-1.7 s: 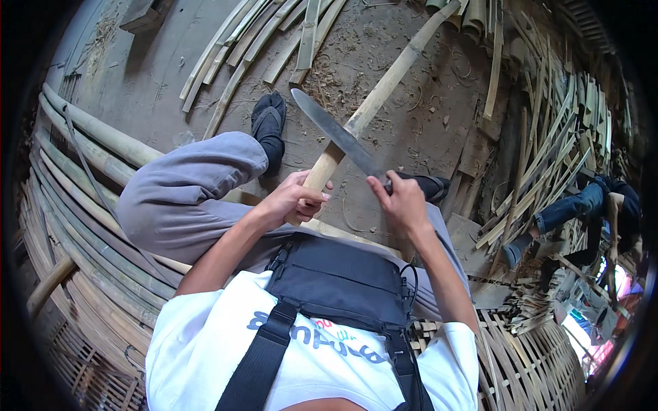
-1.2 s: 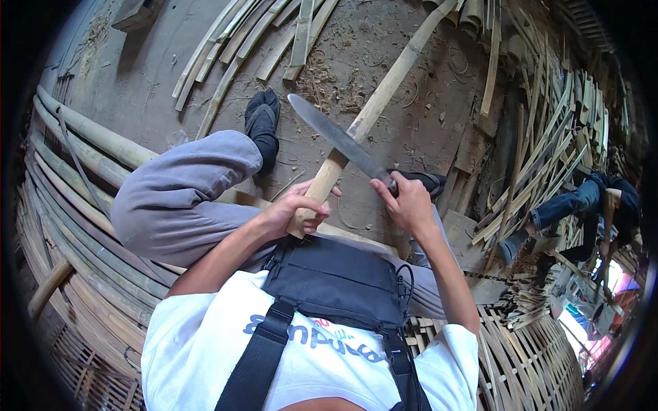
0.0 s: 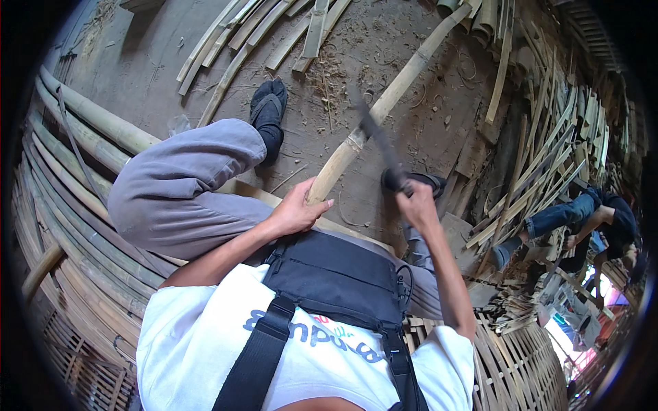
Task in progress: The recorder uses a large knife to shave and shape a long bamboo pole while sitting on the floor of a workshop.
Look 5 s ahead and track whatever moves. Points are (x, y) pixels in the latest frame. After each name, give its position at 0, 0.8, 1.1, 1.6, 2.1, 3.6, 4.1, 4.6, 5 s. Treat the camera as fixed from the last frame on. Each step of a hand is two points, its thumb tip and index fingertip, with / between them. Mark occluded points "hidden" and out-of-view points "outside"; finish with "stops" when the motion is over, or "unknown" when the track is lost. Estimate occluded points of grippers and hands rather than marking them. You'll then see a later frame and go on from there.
large steel knife: (378, 138) (359, 143) (357, 152) (337, 169) (365, 152) (387, 132) (402, 140) (342, 142) (325, 144)
long split bamboo pole: (391, 97) (382, 99) (385, 100) (384, 94) (390, 88) (406, 68) (375, 68) (309, 130) (292, 140)
left hand: (334, 200)/(330, 187) (324, 193)/(314, 180) (329, 195)/(319, 185) (326, 196)/(322, 187) (325, 187)/(319, 174) (328, 161)/(319, 165) (286, 164)/(277, 149) (191, 270)/(182, 244) (183, 270)/(173, 252)
right hand: (400, 194)/(399, 191) (393, 191)/(394, 191) (392, 199)/(394, 200) (383, 204)/(385, 203) (405, 195)/(405, 193) (398, 176)/(408, 177) (398, 181)/(403, 185) (368, 188)/(376, 193) (364, 187)/(363, 180)

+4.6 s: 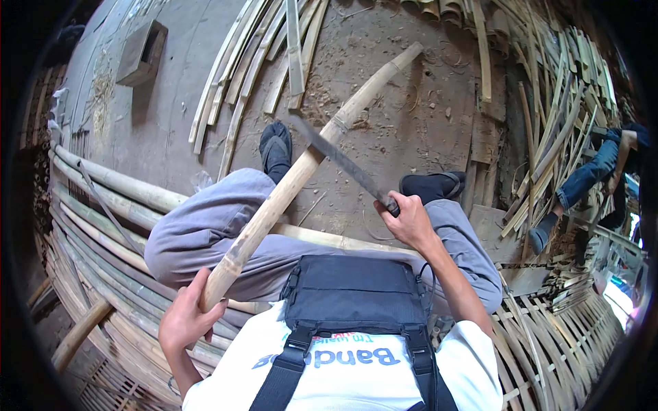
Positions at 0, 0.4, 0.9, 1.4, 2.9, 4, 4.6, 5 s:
large steel knife: (347, 165) (334, 170) (346, 145) (333, 145) (327, 159) (356, 120) (377, 117) (340, 145)
long split bamboo pole: (308, 162) (297, 175) (308, 167) (306, 162) (310, 159) (314, 158) (317, 153) (302, 153)
left hand: (225, 301)/(215, 281) (220, 303)/(210, 288) (226, 305)/(215, 291) (230, 294)/(218, 284) (234, 294)/(225, 280) (235, 291)/(223, 273) (236, 298)/(222, 276) (223, 301)/(219, 279)
right hand: (381, 203)/(391, 205) (380, 202)/(378, 196) (380, 184)/(379, 184) (375, 192)/(373, 189) (380, 187)/(379, 185) (400, 164)/(403, 163) (395, 168)/(394, 169) (375, 193)/(371, 192)

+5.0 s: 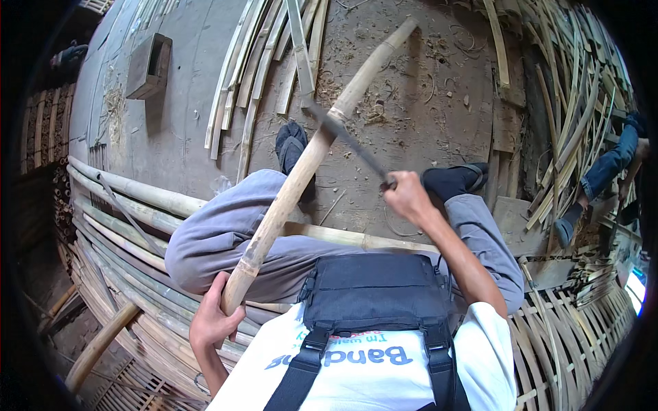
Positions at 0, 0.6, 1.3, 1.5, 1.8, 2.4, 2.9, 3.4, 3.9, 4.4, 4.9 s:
large steel knife: (352, 144) (345, 132) (319, 153) (325, 119) (329, 113) (366, 93) (364, 134) (398, 116) (388, 114) (404, 110) (407, 106)
long split bamboo pole: (311, 156) (301, 152) (293, 161) (293, 153) (289, 154) (292, 148) (320, 159) (297, 168) (286, 172) (288, 182) (287, 181)
left hand: (242, 307)/(238, 286) (238, 314)/(234, 279) (238, 314)/(230, 272) (239, 312)/(231, 271) (239, 311)/(230, 269) (239, 314)/(231, 273) (224, 324)/(219, 297) (185, 328)/(171, 312) (150, 294)/(152, 301) (148, 294)/(150, 301) (146, 292)/(147, 297)
right hand: (391, 191)/(387, 189) (388, 180)/(378, 177) (375, 173)/(371, 173) (366, 163)/(366, 165) (372, 161)/(369, 163) (383, 148)/(381, 151) (397, 172)/(404, 172) (405, 163)/(411, 166) (407, 156)/(411, 157) (423, 149)/(427, 151) (430, 150)/(434, 151)

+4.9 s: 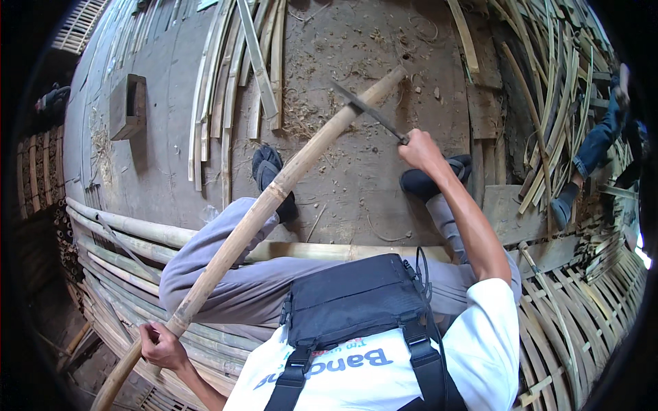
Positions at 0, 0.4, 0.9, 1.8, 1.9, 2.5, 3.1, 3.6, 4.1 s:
large steel knife: (371, 112) (395, 102) (349, 127) (348, 129) (375, 123) (369, 128) (372, 116) (370, 121) (364, 123)
left hand: (150, 322)/(151, 327) (151, 321)/(153, 326) (151, 325)/(151, 329) (153, 322)/(151, 323) (154, 321)/(153, 323) (153, 320)/(152, 323) (151, 320)/(147, 321) (150, 318)/(143, 316) (154, 317)/(151, 319)
right hand: (400, 153)/(406, 152) (412, 145)/(418, 146) (399, 149)/(405, 148) (387, 165)/(392, 166) (388, 168)/(392, 170) (386, 163)/(390, 168) (400, 147)/(407, 153) (394, 166)/(399, 168) (392, 163)/(398, 165)

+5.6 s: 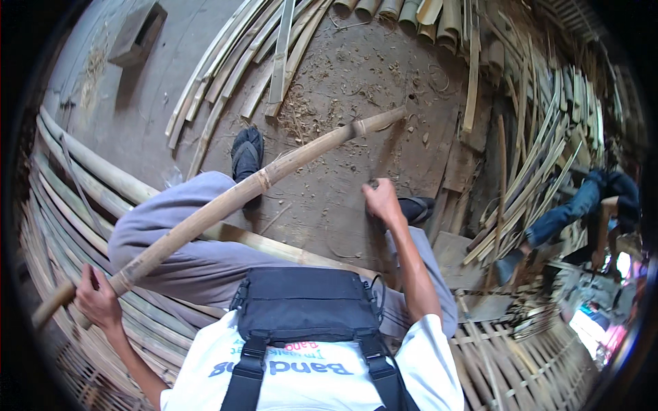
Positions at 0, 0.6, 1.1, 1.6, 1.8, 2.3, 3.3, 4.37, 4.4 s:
large steel knife: (362, 154) (384, 145) (367, 147) (369, 164) (368, 162) (349, 151) (366, 164) (396, 140) (399, 142)
long split bamboo pole: (247, 190) (262, 192) (259, 190) (250, 191) (251, 188) (242, 186) (232, 189) (239, 201) (242, 202)
left hand: (92, 266)/(85, 260) (101, 273)/(92, 266) (99, 272)/(89, 265) (99, 266)/(91, 263) (98, 264)/(92, 264) (98, 263)/(92, 262) (97, 262)/(90, 260) (112, 271)/(101, 268) (119, 279)/(103, 272)
right hand: (367, 188)/(372, 193) (388, 178)/(393, 183) (379, 177)/(383, 184) (370, 200)/(373, 211) (363, 199)/(366, 208) (352, 190)/(355, 199) (359, 188)/(360, 194) (404, 174)/(409, 184) (404, 175)/(410, 183)

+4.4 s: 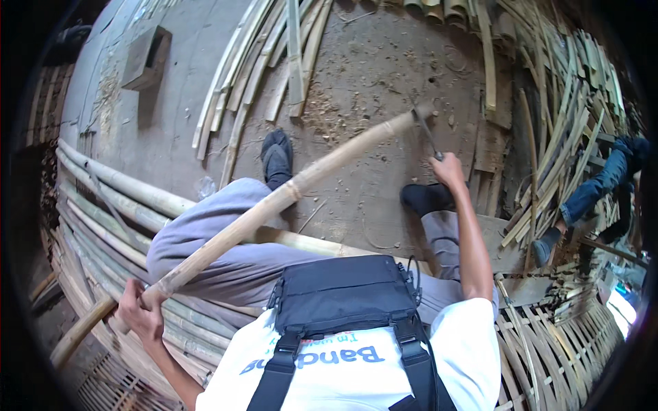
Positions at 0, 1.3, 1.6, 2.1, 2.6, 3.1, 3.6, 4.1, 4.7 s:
large steel knife: (426, 128) (339, 165) (298, 208) (308, 192) (307, 208) (325, 160) (312, 193) (338, 129) (326, 168)
long split bamboo pole: (276, 201) (278, 153) (308, 123) (313, 120) (324, 121) (332, 108) (326, 110) (332, 107) (330, 116)
left hand: (157, 285)/(140, 280) (266, 259)/(264, 246) (295, 234)/(289, 222) (307, 228)/(303, 224) (328, 235)/(327, 215) (327, 219)/(330, 213) (320, 214)/(326, 214) (324, 216)/(331, 210) (319, 225)/(333, 206)
right hand: (435, 161)/(441, 168) (368, 223)/(374, 219) (352, 230)/(358, 222) (365, 215)/(365, 207) (375, 214)/(373, 205) (386, 183)/(385, 178) (382, 190)/(383, 184) (390, 172)/(391, 170) (387, 198)/(390, 193)

